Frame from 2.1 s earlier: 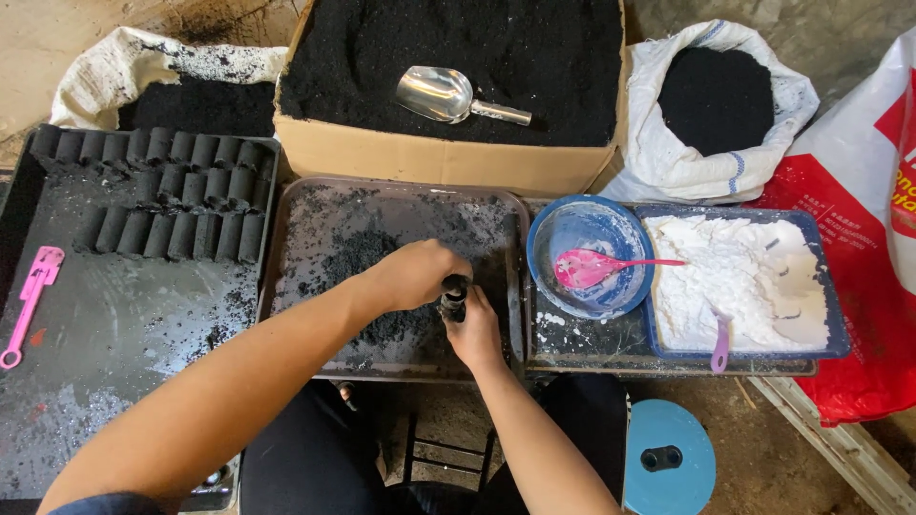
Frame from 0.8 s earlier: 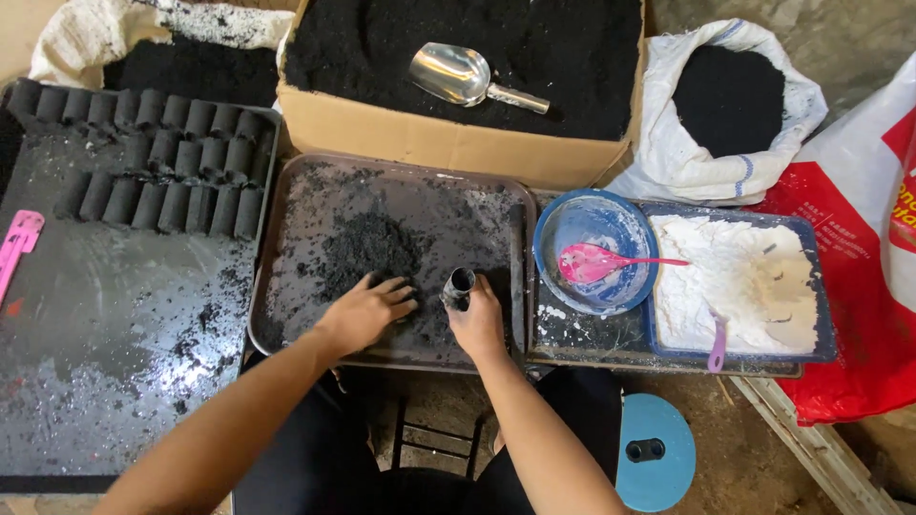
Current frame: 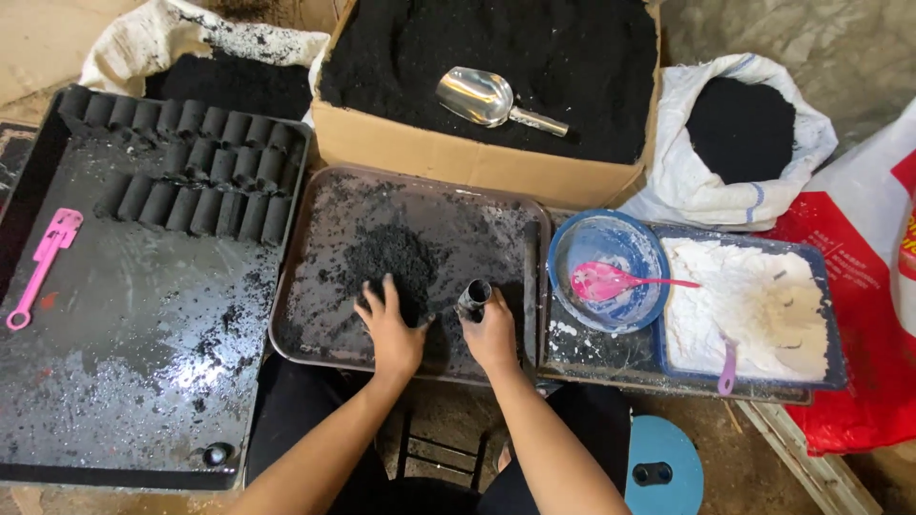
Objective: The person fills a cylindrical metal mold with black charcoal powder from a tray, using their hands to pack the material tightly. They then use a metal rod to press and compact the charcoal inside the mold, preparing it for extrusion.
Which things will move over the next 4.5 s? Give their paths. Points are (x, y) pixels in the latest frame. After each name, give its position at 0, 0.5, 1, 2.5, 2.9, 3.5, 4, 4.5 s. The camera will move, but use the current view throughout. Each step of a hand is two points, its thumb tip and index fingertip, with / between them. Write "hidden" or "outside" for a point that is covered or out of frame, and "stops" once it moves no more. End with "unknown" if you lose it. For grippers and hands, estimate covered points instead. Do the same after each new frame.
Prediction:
left hand: (429, 319)/(384, 276) (389, 323)/(399, 302) (383, 286)/(397, 272) (471, 276)/(487, 277) (470, 273)/(487, 272) (483, 288)/(513, 295) (476, 285)/(511, 284) (451, 321)/(469, 289)

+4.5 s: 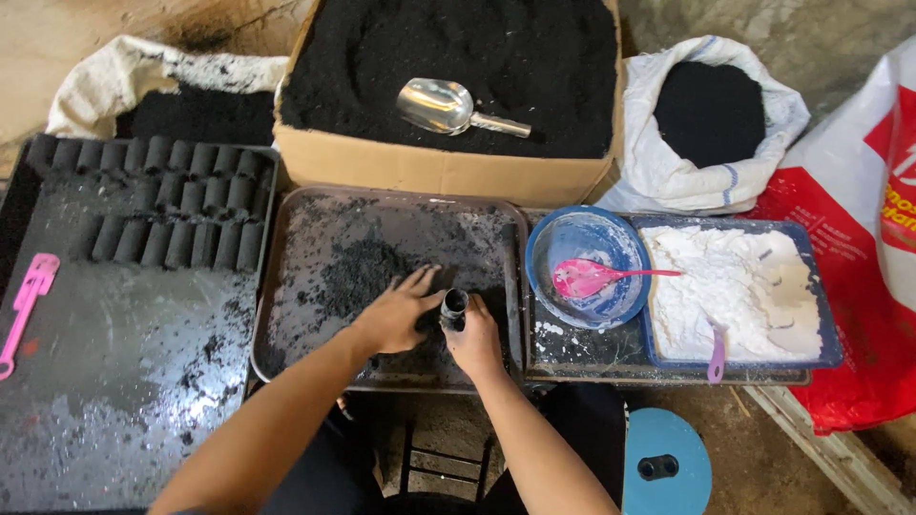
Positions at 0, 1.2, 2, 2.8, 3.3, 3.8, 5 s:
small heap of black charcoal powder: (361, 279) (365, 279) (366, 283) (372, 292) (375, 293) (378, 294) (369, 277)
left hand: (426, 333)/(443, 299) (419, 329)/(353, 299) (347, 356)/(376, 338) (361, 290)/(378, 282) (376, 283)/(393, 273) (410, 287)/(422, 279) (445, 283)/(448, 286)

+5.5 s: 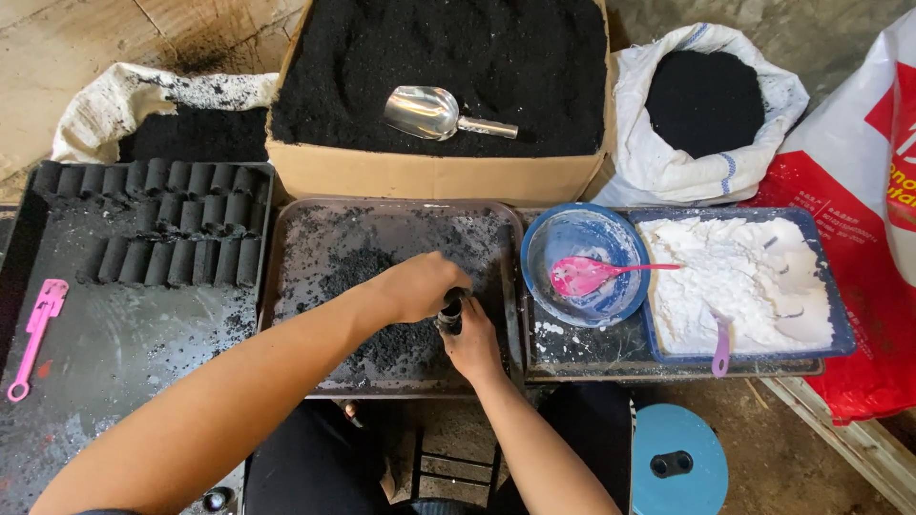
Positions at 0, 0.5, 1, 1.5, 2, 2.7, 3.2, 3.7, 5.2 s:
left hand: (447, 290)/(460, 289) (443, 295)/(474, 287) (436, 295)/(475, 278) (429, 289)/(451, 268) (420, 340)/(435, 309) (430, 381)/(371, 306) (409, 344)/(338, 319) (389, 339)/(383, 302) (381, 307)/(394, 297)

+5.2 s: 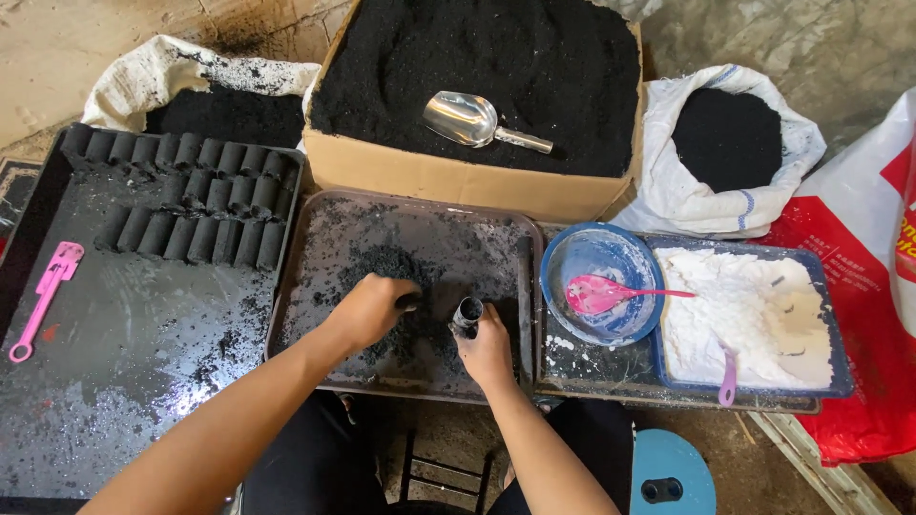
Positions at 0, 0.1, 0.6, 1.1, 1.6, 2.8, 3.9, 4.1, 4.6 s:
left hand: (407, 303)/(419, 295) (420, 300)/(434, 290) (455, 296)/(480, 284) (460, 292)/(490, 287) (463, 290)/(483, 288) (412, 289)/(411, 258) (411, 355)/(414, 305) (407, 326)/(350, 295) (418, 327)/(411, 298)

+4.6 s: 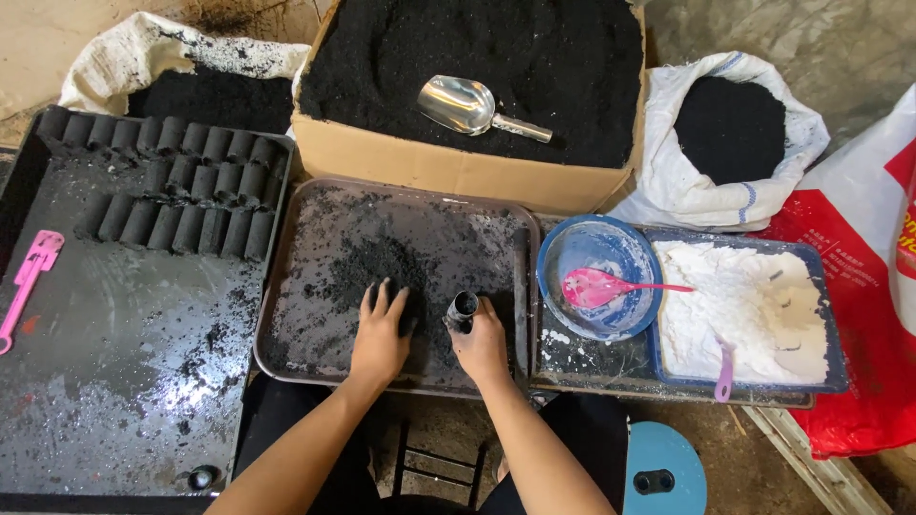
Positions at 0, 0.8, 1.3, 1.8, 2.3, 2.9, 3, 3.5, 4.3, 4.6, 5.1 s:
small heap of black charcoal powder: (378, 275) (380, 282) (387, 293) (385, 284) (380, 274) (383, 273) (383, 273) (382, 273) (386, 271) (385, 272) (392, 284)
left hand: (411, 322)/(405, 292) (376, 330)/(393, 311) (401, 291)/(420, 284) (438, 294)/(453, 294) (445, 288)/(451, 293) (454, 291)/(464, 295) (455, 289)/(465, 295) (452, 284)/(464, 288) (467, 293)/(488, 289) (462, 295)/(473, 293) (451, 291)/(454, 268)

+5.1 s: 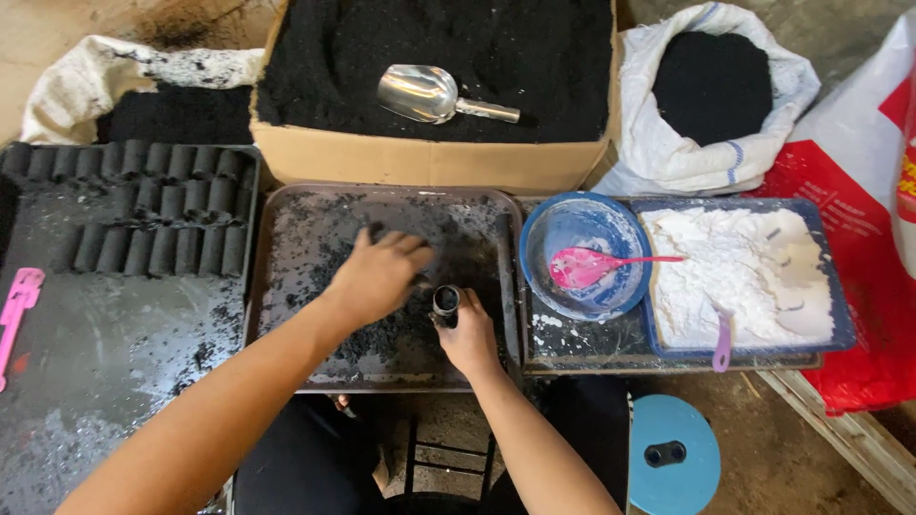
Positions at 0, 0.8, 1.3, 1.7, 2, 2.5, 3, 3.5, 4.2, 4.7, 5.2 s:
small heap of black charcoal powder: (362, 286) (354, 278) (356, 280) (354, 306) (359, 304) (354, 286) (351, 280) stops
left hand: (423, 287)/(426, 263) (384, 361)/(404, 324) (347, 341)/(365, 326) (362, 286)/(378, 277) (388, 274)/(410, 268) (426, 279)/(442, 274) (433, 281)/(450, 280) (439, 285)/(458, 286) (439, 287)/(463, 283) (438, 285)/(471, 278) (442, 289)/(462, 268)

